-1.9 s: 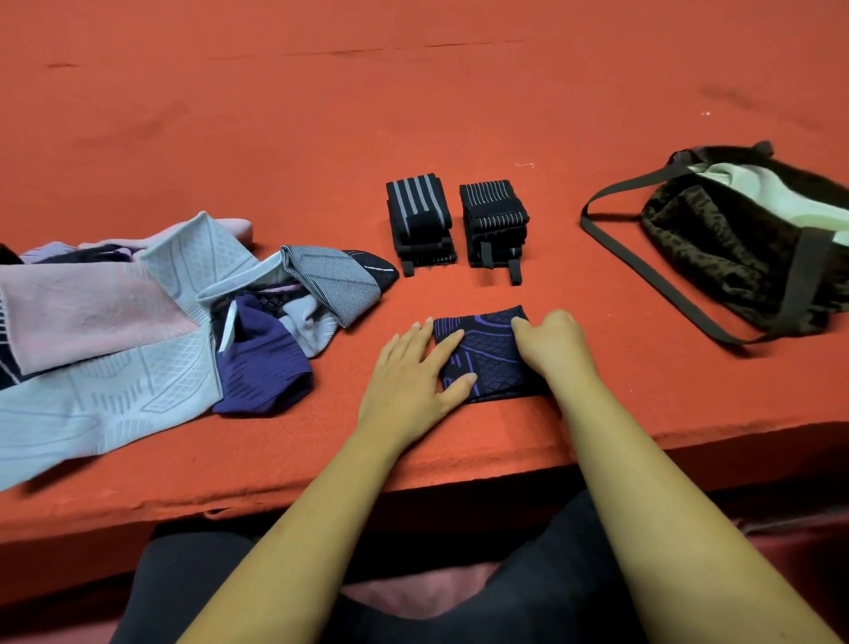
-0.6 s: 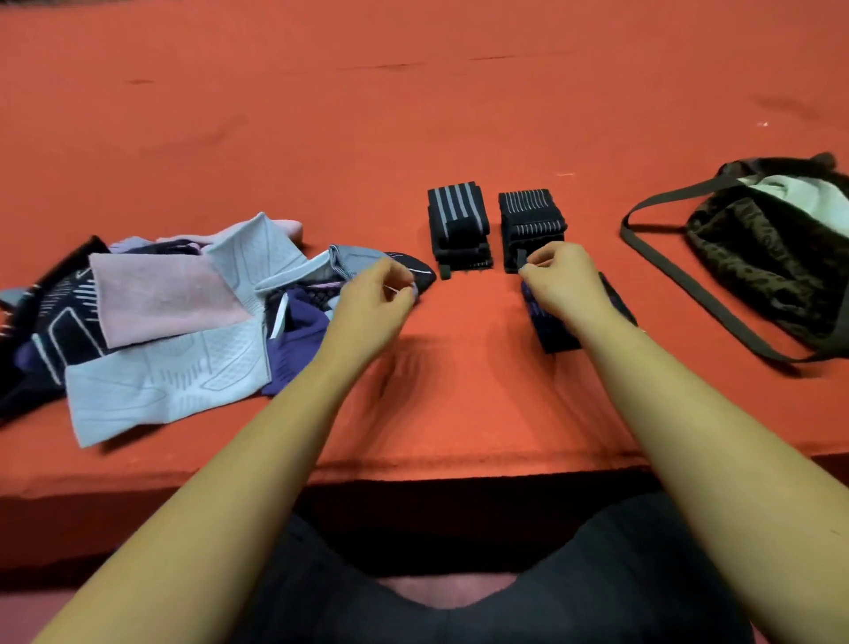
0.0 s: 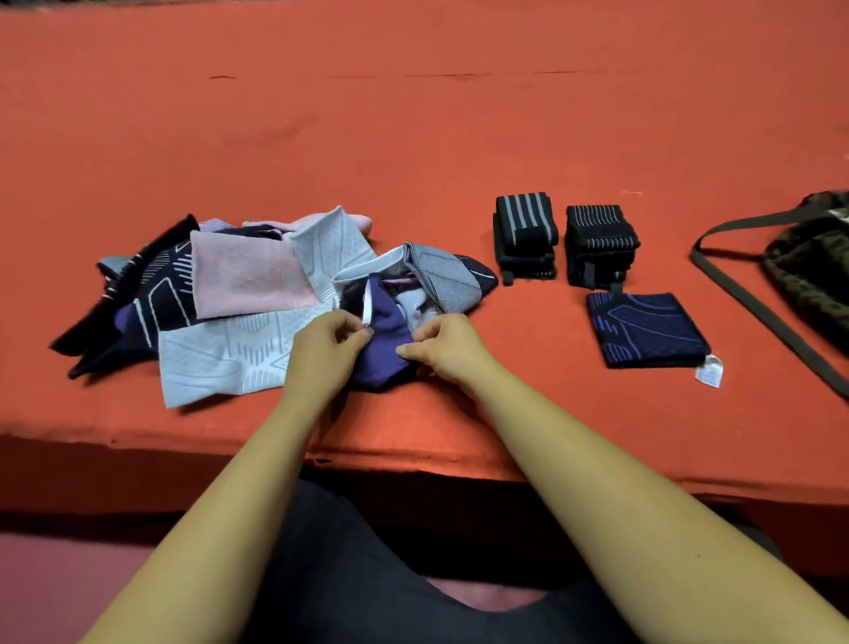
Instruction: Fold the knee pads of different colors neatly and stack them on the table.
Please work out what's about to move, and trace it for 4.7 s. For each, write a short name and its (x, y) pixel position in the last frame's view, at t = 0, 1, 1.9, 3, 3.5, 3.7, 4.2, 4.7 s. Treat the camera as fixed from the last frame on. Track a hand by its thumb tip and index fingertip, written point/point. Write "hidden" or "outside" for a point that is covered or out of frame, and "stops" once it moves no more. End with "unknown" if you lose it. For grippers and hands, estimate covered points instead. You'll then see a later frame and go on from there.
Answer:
navy knee pad with purple pattern and purple lining: (381, 343) (475, 349) (496, 349) (491, 354) (464, 362) (476, 363) (500, 349) (502, 362)
left hand: (366, 333)/(365, 339) (460, 325)/(460, 319) (458, 328)/(459, 337) (446, 344)/(456, 329) (449, 327)/(458, 331) (456, 327)/(457, 323) (470, 333)/(489, 326) (467, 333)/(488, 331)
right hand: (395, 357)/(411, 353) (499, 339)/(519, 316) (511, 315)/(503, 318) (513, 337)/(502, 329) (468, 324)/(470, 348) (477, 356)/(480, 358) (524, 339)/(513, 339) (526, 325)/(499, 328)

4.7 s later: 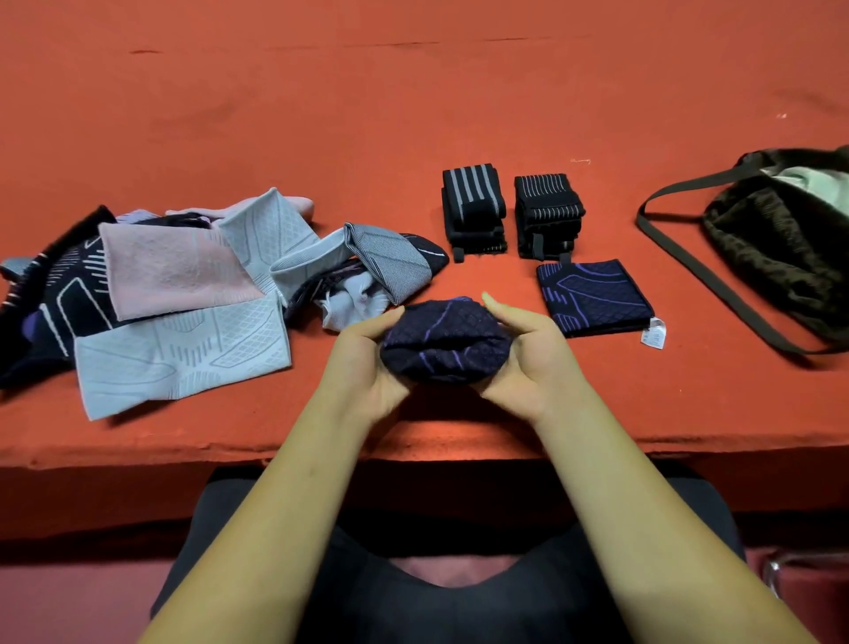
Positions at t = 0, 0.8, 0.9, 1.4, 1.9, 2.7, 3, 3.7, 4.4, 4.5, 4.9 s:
navy knee pad with purple pattern and purple lining: (444, 341) (452, 342) (451, 336) (441, 324) (450, 315) (445, 358) (444, 323) (441, 326) (431, 363) (433, 363) (444, 357)
left hand: (412, 314)/(436, 311) (430, 307)/(443, 308) (424, 300)/(436, 298) (455, 305)/(458, 315) (406, 298)/(407, 291) (384, 330)/(382, 342) (354, 304)/(359, 310) (356, 328)/(357, 292) (356, 352)/(360, 326) (355, 354)/(362, 328) (402, 329)/(386, 314)
right hand: (469, 302)/(443, 307) (469, 303)/(433, 315) (471, 298)/(453, 310) (493, 286)/(438, 300) (498, 308)/(485, 299) (496, 355)/(494, 335) (525, 295)/(521, 299) (526, 343)/(515, 290) (428, 393)/(442, 352) (450, 383)/(467, 343) (472, 351)/(468, 330)

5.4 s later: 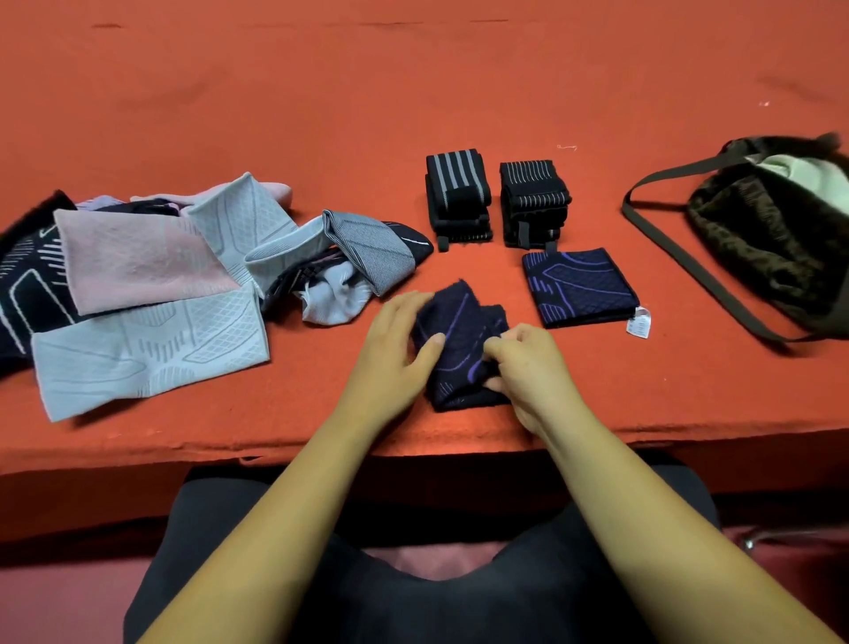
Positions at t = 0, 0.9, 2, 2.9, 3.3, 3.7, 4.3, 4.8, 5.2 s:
navy knee pad with purple pattern and purple lining: (459, 345) (476, 353) (587, 270) stops
black knee pad with white pattern and grey lining: (375, 250) (375, 250) (375, 250) (364, 251) (404, 293) (430, 292) (442, 303) (448, 311) (446, 310)
left hand: (438, 338)/(432, 299) (464, 367)/(455, 311) (563, 291)/(548, 268) (351, 249)/(351, 258) (364, 281)/(373, 263) (400, 277)/(369, 265) (410, 288)/(412, 296) (360, 312)/(374, 289) (352, 297)/(370, 282)
right hand: (487, 356)/(494, 352) (488, 315)/(506, 342) (606, 261)/(624, 258) (378, 268)/(390, 267) (433, 265)/(436, 273) (455, 279)/(455, 276) (457, 298)/(434, 289) (518, 273)/(508, 267) (529, 270)/(521, 263)

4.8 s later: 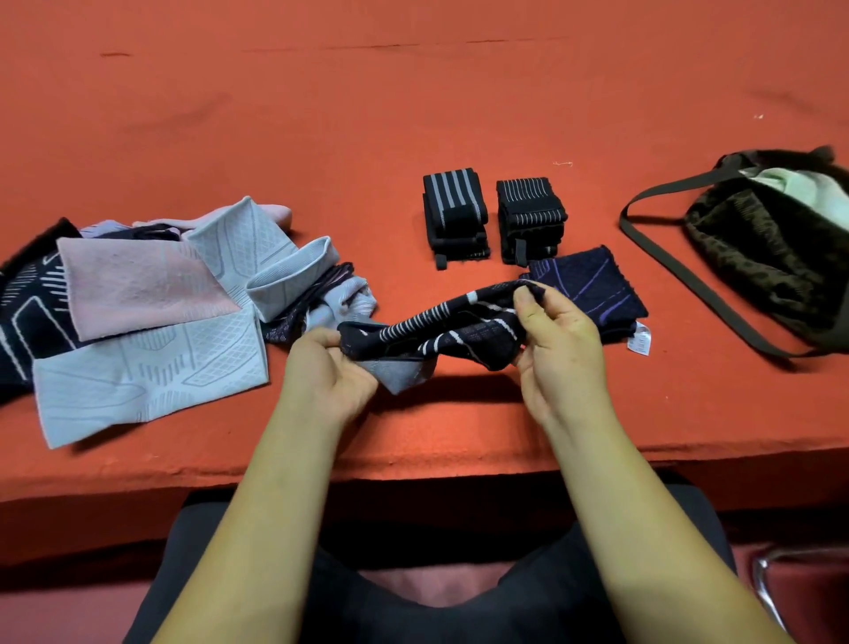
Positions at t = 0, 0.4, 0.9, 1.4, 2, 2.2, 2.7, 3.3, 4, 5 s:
black knee pad with white pattern and grey lining: (444, 332) (444, 330) (455, 324) (453, 344) (441, 340) (439, 330) (419, 313) (452, 355) (446, 339) (450, 337)
left hand: (358, 334)/(372, 310) (350, 317)/(368, 302) (403, 326)/(370, 305) (403, 322)/(414, 323) (356, 320)/(371, 302) (354, 333)/(349, 306) (306, 314)/(319, 291) (386, 358)/(391, 360) (339, 323)/(360, 307) (347, 325)/(357, 311)
right hand: (514, 294)/(504, 288) (525, 290)/(516, 283) (466, 317)/(462, 307) (458, 323)/(439, 318) (500, 298)/(490, 305) (497, 302)/(486, 298) (517, 273)/(503, 277) (508, 304)/(493, 300) (540, 281)/(522, 287) (548, 277)/(545, 309)

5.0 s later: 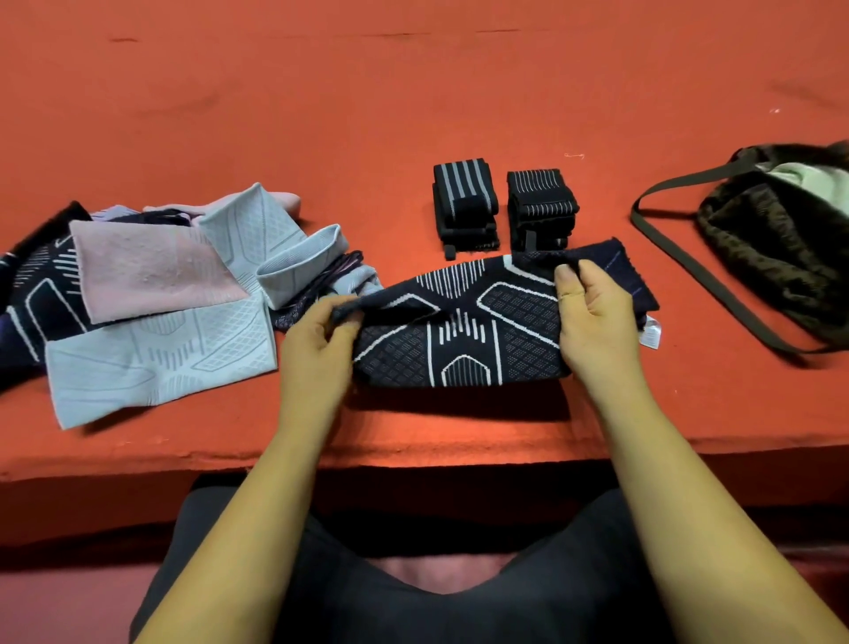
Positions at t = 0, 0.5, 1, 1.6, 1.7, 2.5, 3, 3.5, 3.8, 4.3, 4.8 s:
black knee pad with white pattern and grey lining: (460, 327) (445, 375) (451, 374) (444, 379) (444, 380) (469, 374) (492, 366) (491, 357) (532, 325) (598, 282) (605, 278)
left hand: (356, 314)/(367, 300) (377, 336)/(378, 346) (388, 376)/(402, 373) (349, 403)/(343, 404) (360, 388)/(351, 398) (447, 354)/(470, 336) (478, 388)/(469, 332) (462, 367)/(459, 319) (478, 313)/(484, 294) (579, 294)/(561, 267) (400, 260)/(406, 259)
right hand: (560, 269)/(557, 300) (520, 341)/(531, 302) (413, 380)/(409, 341) (411, 380)/(406, 340) (406, 386)/(396, 345) (479, 321)/(465, 341) (516, 332)/(531, 347) (501, 294)/(510, 335) (549, 265)/(573, 309) (627, 255)/(632, 258) (545, 223)/(542, 223)

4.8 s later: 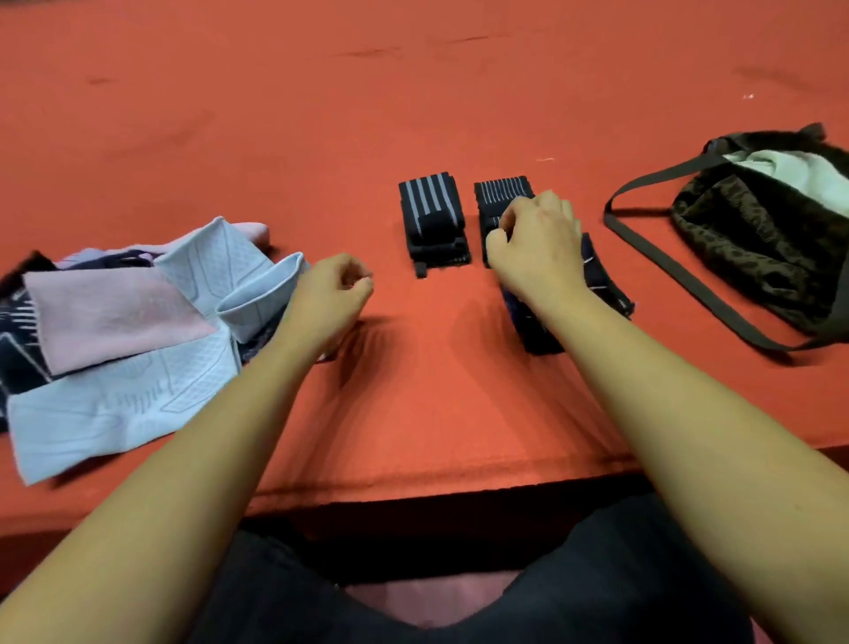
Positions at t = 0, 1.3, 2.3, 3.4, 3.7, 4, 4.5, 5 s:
light blue knee pad: (223, 275) (368, 328) (399, 373) (447, 370) (424, 340) (508, 288) (563, 287) (573, 282)
left hand: (364, 284)/(371, 283) (333, 360)/(355, 328) (328, 353)/(337, 361) (441, 401)/(431, 350) (414, 344)/(369, 299) (476, 292)/(467, 265) (531, 305)/(526, 283) (292, 304)/(279, 307)
right hand: (506, 236)/(505, 235) (375, 234)/(377, 236) (481, 372)/(494, 348) (485, 354)/(494, 348) (455, 314)/(457, 290) (551, 265)/(555, 246) (609, 285)/(598, 276) (397, 297)/(393, 289)

